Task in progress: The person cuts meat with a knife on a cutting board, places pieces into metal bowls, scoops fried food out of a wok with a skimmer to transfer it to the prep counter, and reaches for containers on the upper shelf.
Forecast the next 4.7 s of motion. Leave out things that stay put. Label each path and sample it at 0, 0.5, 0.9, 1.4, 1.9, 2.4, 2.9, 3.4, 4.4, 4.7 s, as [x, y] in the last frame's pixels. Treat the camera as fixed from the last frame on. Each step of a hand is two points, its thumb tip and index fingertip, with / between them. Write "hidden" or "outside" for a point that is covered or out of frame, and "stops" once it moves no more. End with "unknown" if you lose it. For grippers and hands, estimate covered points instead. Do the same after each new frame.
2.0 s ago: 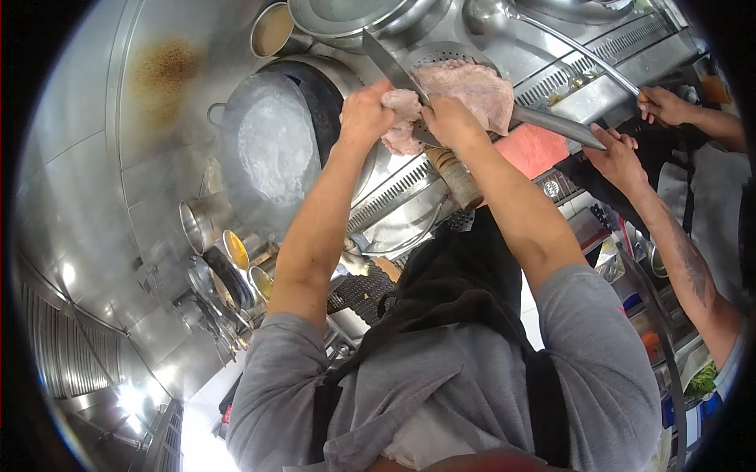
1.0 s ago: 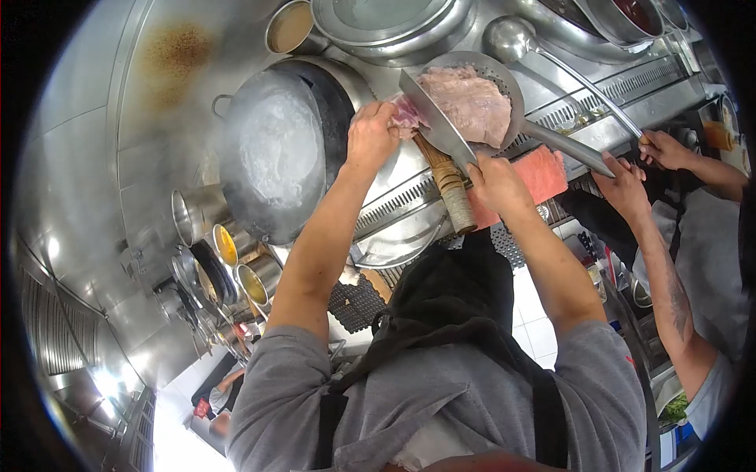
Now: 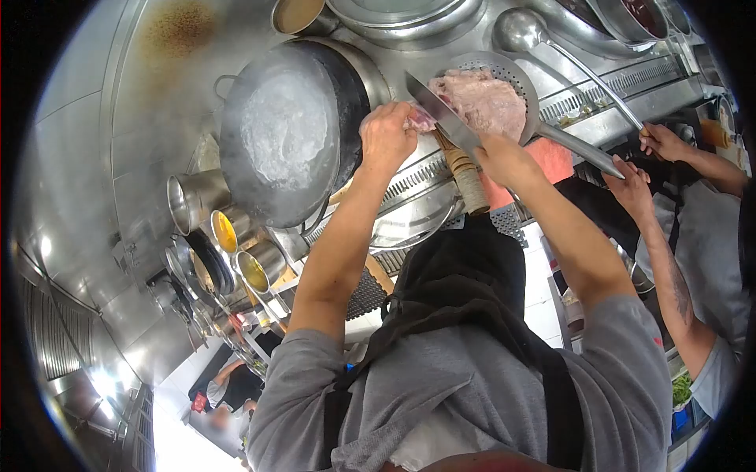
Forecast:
steel cleaver: [443, 114] [418, 96] [426, 110] [402, 108] [519, 135] [478, 122] [456, 112] [426, 75] [521, 297] [475, 388]
chunk of pale pork: [419, 118] [417, 120] [415, 129] [409, 146] [433, 102] [447, 117] [456, 111] [450, 110] [479, 173] [489, 333]
left hand: [409, 127]/[412, 116] [402, 128]/[408, 118] [397, 136]/[402, 125] [390, 152]/[397, 141] [401, 98]/[391, 79] [438, 131]/[416, 101] [447, 122]/[427, 94] [445, 110]/[439, 89] [442, 170]/[458, 153] [486, 331]/[508, 328]
right hand: [473, 142]/[470, 138] [451, 123]/[451, 123] [456, 135]/[459, 142] [439, 146]/[448, 150] [534, 193]/[532, 195] [512, 181]/[516, 180] [498, 162]/[504, 156] [476, 122]/[480, 117] [501, 341]/[505, 337] [441, 400]/[443, 397]

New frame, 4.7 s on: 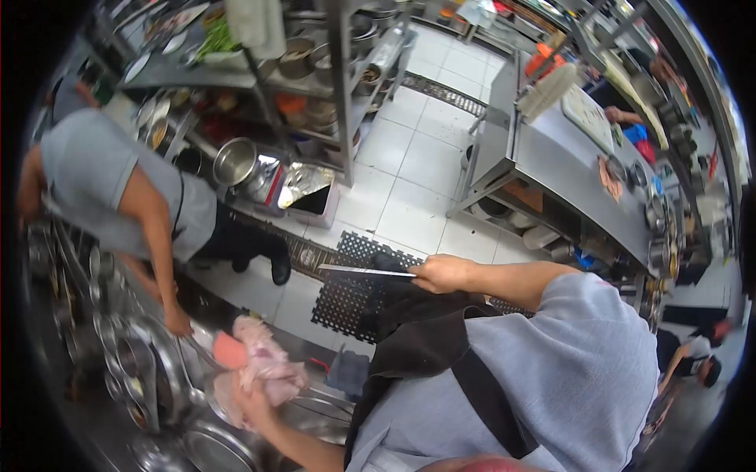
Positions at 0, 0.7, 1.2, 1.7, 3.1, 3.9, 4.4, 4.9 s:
steel cleaver: [366, 271] [514, 99] [514, 43] [533, 35] [582, 73] [584, 90] [590, 100] [588, 95]
chunk of pale pork: [269, 366] [447, 45] [498, 1] [538, 17] [579, 97] [580, 91] stops
left hand: [261, 380]/[248, 366] [442, 34]/[439, 28] outside [541, 12]/[543, 16] [586, 98]/[586, 107] [583, 93]/[587, 101] stops
right hand: [417, 283]/[419, 277] [529, 121]/[529, 127] [517, 49]/[519, 55] [529, 34]/[530, 38] [571, 56]/[569, 58] [576, 75]/[572, 76] [579, 83]/[575, 85] [579, 80]/[574, 81]

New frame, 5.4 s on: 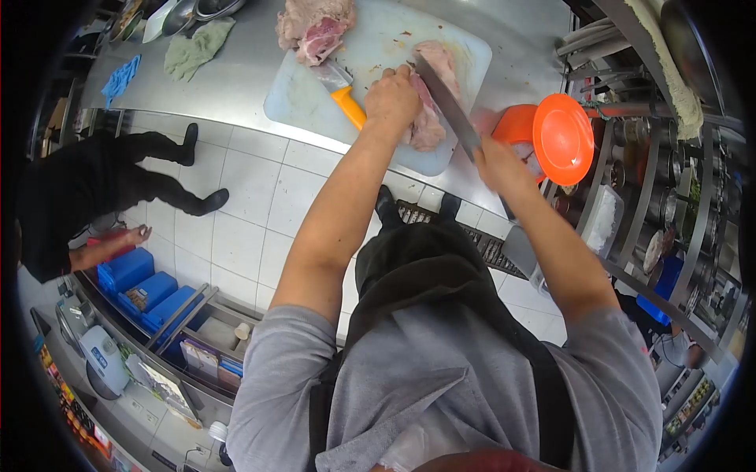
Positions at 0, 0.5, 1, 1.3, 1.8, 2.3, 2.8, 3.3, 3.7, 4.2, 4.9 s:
steel cleaver: [446, 105] [442, 99] [380, 93] [413, 106] [413, 106] hidden hidden hidden hidden hidden hidden
chunk of pale pork: [422, 118] [420, 114] [311, 71] [434, 112] [665, 153] [640, 49] [602, 1] outside outside outside outside
left hand: [409, 91]/[405, 75] [404, 91]/[404, 82] [283, 60]/[289, 44] [421, 77]/[438, 63] [674, 143]/[668, 135] [631, 36]/[638, 40] outside outside outside outside outside
right hand: [465, 135]/[468, 132] [468, 134]/[472, 133] [420, 118]/[422, 105] [518, 205]/[516, 193] [643, 191]/[638, 189] [629, 121]/[627, 121] [604, 75]/[602, 77] [582, 21]/[580, 23] [580, 3]/[584, 7] outside outside

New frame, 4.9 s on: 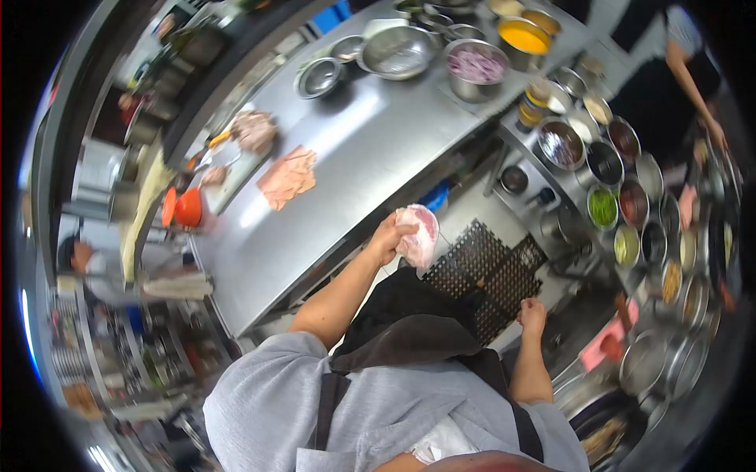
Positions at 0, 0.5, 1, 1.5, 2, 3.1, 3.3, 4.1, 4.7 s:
chunk of pale pork: [417, 236] [314, 203] [285, 173] [434, 152] [511, 240] [518, 227] [515, 220] [514, 196] [514, 196]
small steel bowl: [320, 78] [320, 78] [318, 86] [435, 154] [508, 240] [517, 227] [513, 219] [513, 196] [513, 196]
steel bowl with brown scraps: [514, 179] [514, 179] [514, 179] [514, 179] [514, 179] [513, 179] [518, 177] [487, 207] [398, 208]
left hand: [417, 228]/[416, 214] [305, 191]/[302, 182] [276, 162]/[273, 156] [425, 140]/[421, 128] [493, 230]/[495, 222] [509, 185]/[507, 188] [508, 182]/[507, 181] [473, 212]/[469, 208] [388, 225]/[385, 224]
right hand: [522, 302]/[521, 304] [343, 89]/[352, 87] [317, 55]/[319, 52] [458, 166]/[460, 171] [526, 255]/[523, 254] [525, 236]/[525, 239] [522, 228]/[521, 231] [493, 297]/[495, 295] [468, 341]/[469, 334]

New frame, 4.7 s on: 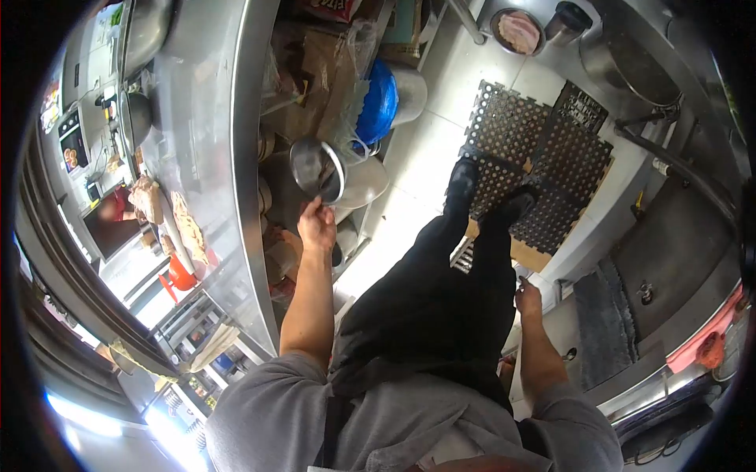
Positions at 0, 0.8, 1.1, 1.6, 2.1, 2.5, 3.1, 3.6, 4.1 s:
metal-handled mesh skimmer: hidden hidden [661, 434] [661, 434] [632, 468] [666, 460] [659, 456] [646, 452] hidden
left hand: [320, 200]/[315, 201] [312, 152]/[321, 148] [441, 271]/[445, 257] [544, 268]/[543, 242] [524, 249]/[517, 242] [632, 231]/[627, 221] [622, 246]/[616, 246] [564, 182]/[557, 174] [608, 221]/[601, 221]
right hand: [520, 291]/[520, 277] [494, 321]/[498, 308] [514, 425]/[525, 411] outside outside outside outside outside outside

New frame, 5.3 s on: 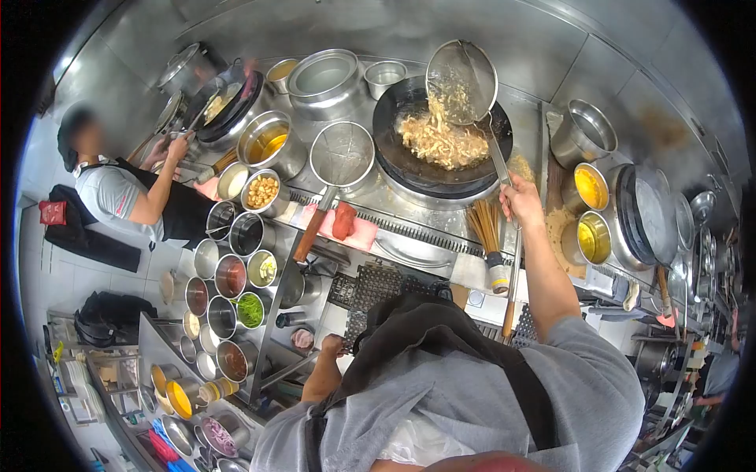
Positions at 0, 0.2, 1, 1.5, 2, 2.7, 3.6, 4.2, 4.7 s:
metal-handled mesh skimmer: [461, 83] [489, 88] [511, 103] [454, 122] [468, 81] [531, 93] [449, 75] [447, 133] [447, 133]
wooden-handled steel ladle: [515, 196] [515, 196] [515, 196] [515, 196] [515, 196] [515, 196] [515, 196] [515, 196] [441, 43]
left hand: [343, 337]/[345, 341] [346, 327]/[347, 330] [338, 338]/[340, 338] [333, 334]/[336, 336] [340, 344]/[341, 347] [330, 346]/[333, 346] [329, 329]/[333, 327] [330, 345]/[328, 341] [326, 204]/[329, 200]
right hand: [503, 188]/[502, 171] [523, 196]/[524, 180] [539, 203]/[541, 187] [473, 193]/[472, 191] [512, 188]/[514, 166] [543, 195]/[545, 177] [503, 184]/[502, 164] [508, 309]/[520, 295] [468, 176]/[474, 163]

